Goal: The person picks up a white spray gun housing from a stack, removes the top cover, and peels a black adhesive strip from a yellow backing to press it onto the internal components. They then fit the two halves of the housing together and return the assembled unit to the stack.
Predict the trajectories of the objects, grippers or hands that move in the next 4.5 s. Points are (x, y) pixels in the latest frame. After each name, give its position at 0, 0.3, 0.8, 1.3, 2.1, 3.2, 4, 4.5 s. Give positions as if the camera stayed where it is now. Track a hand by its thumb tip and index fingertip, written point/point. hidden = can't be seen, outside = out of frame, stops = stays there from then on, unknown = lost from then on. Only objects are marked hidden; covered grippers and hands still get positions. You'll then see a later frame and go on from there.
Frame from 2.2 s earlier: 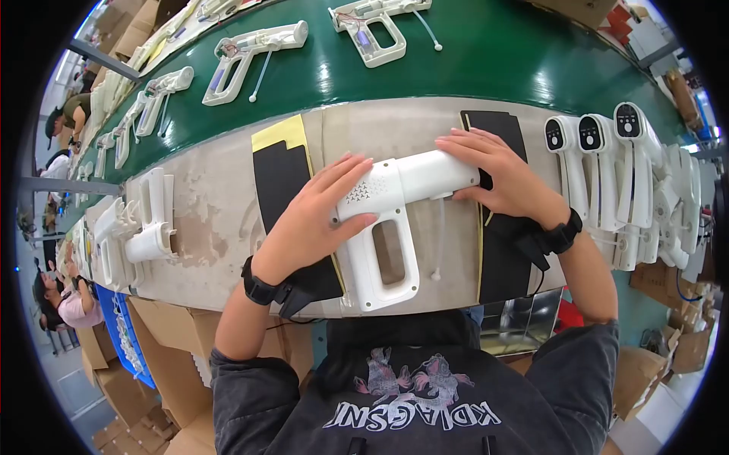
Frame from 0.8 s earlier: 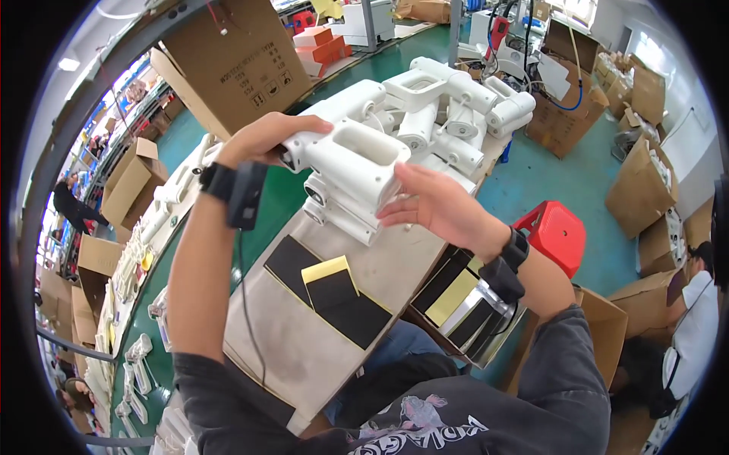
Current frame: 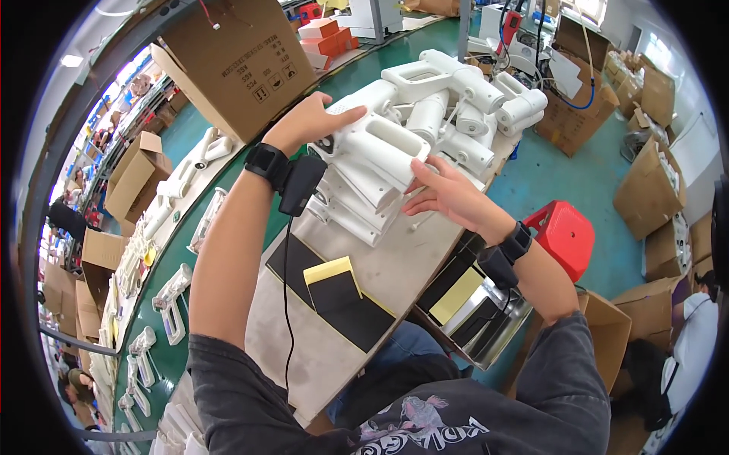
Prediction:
assembled white spray gun: (370, 134) (375, 132) (395, 134) (400, 137) (391, 138) stops
spray gun housing half with motor and wiring: (207, 221) (207, 221) (207, 221) (207, 221) (226, 204) (264, 333) (268, 341) (268, 341)
small yellow backing sheet with black adhesive pads: (333, 284) (333, 284) (333, 284) (333, 284) (333, 284) (343, 271) (267, 373) (265, 391)
left hand: (366, 117)/(323, 107) (375, 116)/(334, 103) (392, 126)/(356, 106) (388, 117)/(358, 100) (249, 210)/(212, 213) (297, 361)/(260, 350) (278, 381)/(278, 371) (281, 406)/(271, 397)
right hand: (413, 158)/(407, 167) (425, 156)/(415, 162) (444, 157)/(433, 161) (452, 159)/(446, 157) (428, 346)/(418, 331) (344, 259)/(335, 239) (293, 363)/(275, 357) (268, 331)/(257, 324)

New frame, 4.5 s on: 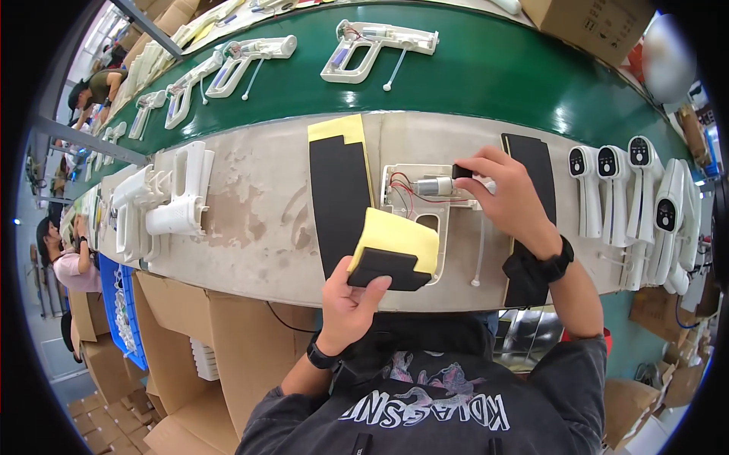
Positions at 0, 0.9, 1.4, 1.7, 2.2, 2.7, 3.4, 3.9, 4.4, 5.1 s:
white spray gun top cover: (185, 202) (185, 202) (185, 202) (185, 202) (185, 202) (189, 191) (374, 179) (457, 197) (445, 192) (439, 188)
small yellow backing sheet with black adhesive pads: (394, 251) (409, 293) (389, 293) (349, 283) (278, 235) (278, 217) stops
small black adhesive pad: (462, 172) (439, 185) (439, 185) (439, 185) (439, 185) (439, 185) (439, 185) hidden hidden hidden
small black adhesive pad: hidden hidden (432, 284) (422, 241) (397, 249) (404, 247) hidden hidden hidden hidden
left hand: (387, 280)/(379, 257) (418, 314)/(411, 297) (372, 311)/(367, 282) (323, 293)/(317, 254) (256, 239)/(238, 210) (212, 187)/(184, 176) (331, 293)/(376, 270) (399, 212)/(428, 173) (409, 210)/(423, 165) (397, 212)/(407, 163)
right hand: (458, 192)/(454, 173) (437, 312)/(423, 285) (441, 299)/(433, 274) (443, 248)/(421, 235) (439, 250)/(393, 243) (521, 250)/(503, 241) (530, 201)/(527, 155) (499, 213)/(499, 160) (491, 211)/(488, 161) (473, 201)/(468, 165)

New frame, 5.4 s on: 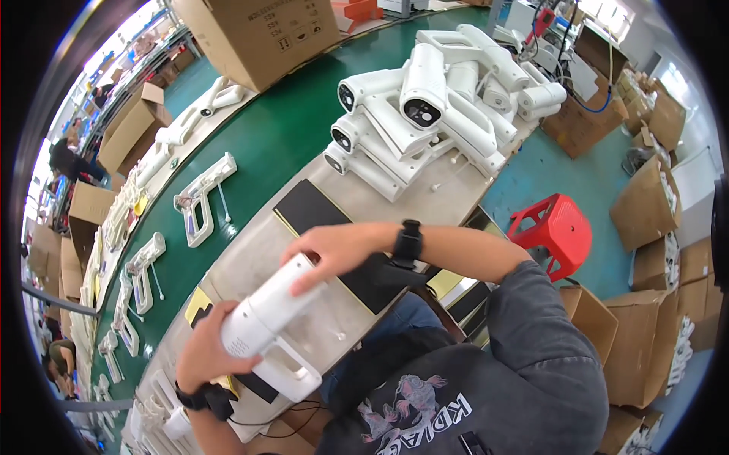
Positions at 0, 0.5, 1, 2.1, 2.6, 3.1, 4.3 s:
spray gun housing half with motor and wiring: (276, 324) (423, 268) (444, 216) (436, 204) stops
spray gun housing half with motor and wiring: (202, 193) (202, 193) (202, 193) (202, 193) (202, 193) (202, 193) (252, 287)
white spray gun top cover: (269, 314) (425, 254) (438, 206) (429, 196) stops
left hand: (260, 360)/(240, 306) (401, 267)/(384, 229) (431, 228)/(395, 210) (351, 244)/(326, 217) (239, 350)/(206, 350) (211, 293)/(186, 281) (289, 325)/(248, 340)
right hand: (303, 296)/(290, 272) (481, 227)/(469, 237) (468, 163)/(465, 175) (445, 266)/(449, 222) (374, 280)/(359, 262) (343, 263)/(324, 230) (344, 258)/(333, 217)

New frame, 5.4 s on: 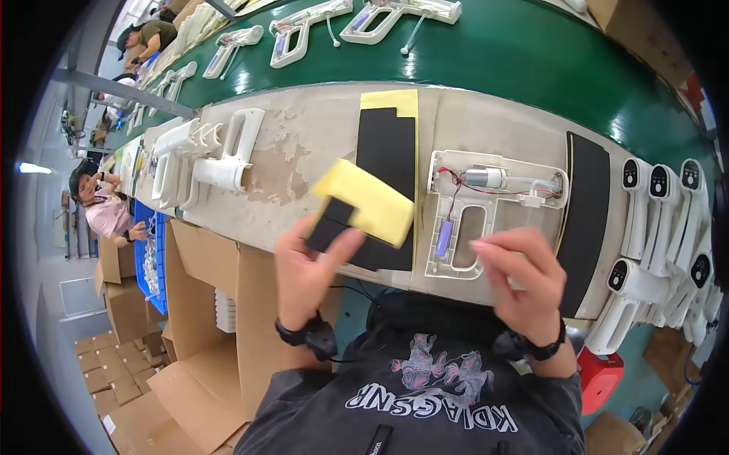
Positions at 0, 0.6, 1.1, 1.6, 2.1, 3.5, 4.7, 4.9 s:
white spray gun top cover: (226, 163) (226, 163) (226, 163) (226, 163) (226, 163) (229, 163) (493, 212) (508, 183)
small yellow backing sheet with black adhesive pads: (359, 209) (424, 277) (395, 212) (423, 238) (374, 266) (304, 172) stops
small black adhesive pad: hidden (504, 180) (487, 174) (487, 174) (487, 174) (487, 174) hidden hidden
left hand: (354, 231)/(346, 210) (414, 303)/(410, 278) (384, 247)/(386, 227) (416, 277)/(410, 249) (397, 299)/(384, 261) (246, 161)/(221, 153) (408, 290)/(439, 289) (437, 200)/(473, 170)
right hand: (490, 264)/(483, 244) (493, 209)/(497, 181) (498, 186)/(500, 159) (450, 287)/(453, 255) (427, 295)/(420, 267) (546, 253)/(519, 227) (570, 227)/(572, 170) (573, 207)/(581, 155)

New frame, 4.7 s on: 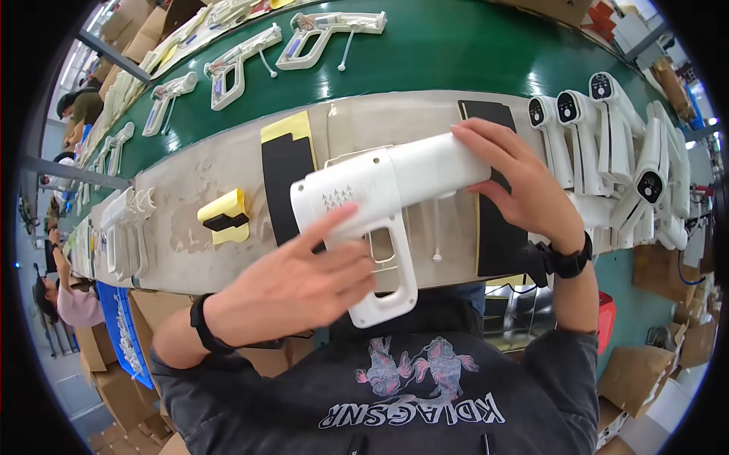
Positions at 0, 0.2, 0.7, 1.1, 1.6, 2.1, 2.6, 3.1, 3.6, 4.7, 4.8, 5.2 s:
spray gun housing half with motor and wiring: (385, 227) (385, 227) (389, 185) (392, 191) (392, 191) (384, 181) (458, 255) (533, 274) (533, 274) (479, 259) (483, 255) (543, 219)
white spray gun top cover: (382, 193) (390, 162) (385, 165) (390, 162) (391, 158) (401, 164) (512, 252) (593, 278) (589, 278) (541, 272) (545, 266) (613, 224)
left hand: (334, 290)/(363, 282) (331, 200)/(352, 162) (356, 192)/(352, 143) (358, 199)/(356, 148) (359, 200)/(350, 154) (356, 203)/(360, 154) (424, 290)/(431, 211) (530, 277)/(516, 243) (530, 272)/(517, 252) (504, 212)/(507, 182) (505, 199)/(509, 178) (499, 137)/(510, 151)
right hand: (482, 186)/(458, 130) (481, 167)/(467, 114) (465, 175)/(448, 129) (469, 181)/(451, 136) (466, 180)/(447, 136) (440, 172)/(436, 132) (538, 240)/(526, 204) (606, 254)/(593, 233) (605, 247)/(587, 233) (529, 312)/(512, 283) (536, 307)/(516, 279) (591, 307)/(561, 262)

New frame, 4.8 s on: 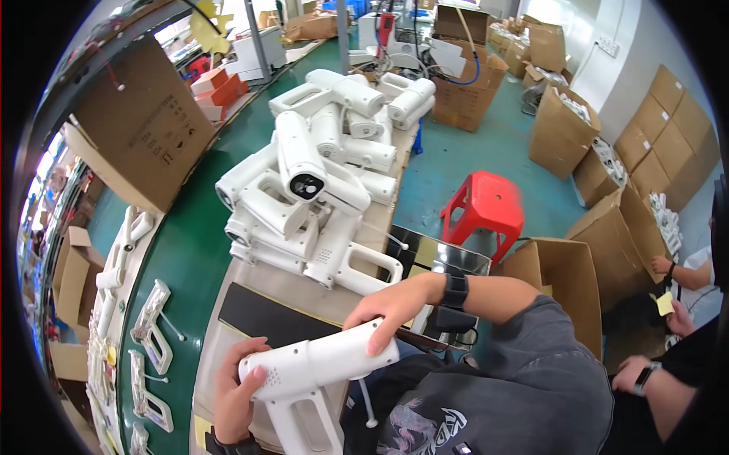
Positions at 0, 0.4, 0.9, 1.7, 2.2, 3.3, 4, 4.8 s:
spray gun housing half with motor and wiring: (312, 382) (297, 328) (447, 42) (406, 87) (407, 88) hidden hidden hidden
spray gun housing half with motor and wiring: (150, 321) (150, 321) (150, 321) (150, 321) (150, 321) (155, 304) (231, 405) (243, 409)
white spray gun top cover: (309, 369) (298, 296) (466, 38) (414, 83) (415, 82) hidden hidden hidden
left hand: (262, 368)/(261, 342) (223, 350)/(244, 331) (221, 364)/(231, 355) (215, 402)/(216, 394) (227, 394)/(231, 386) (173, 323)/(148, 332) (284, 420)/(251, 440) outside
right hand: (371, 356)/(356, 350) (383, 312)/(352, 308) (487, 91)/(457, 83) (384, 83)/(396, 97) (392, 96)/(403, 107) (367, 376)/(357, 377) (306, 338)/(282, 314) (306, 398)/(282, 394)

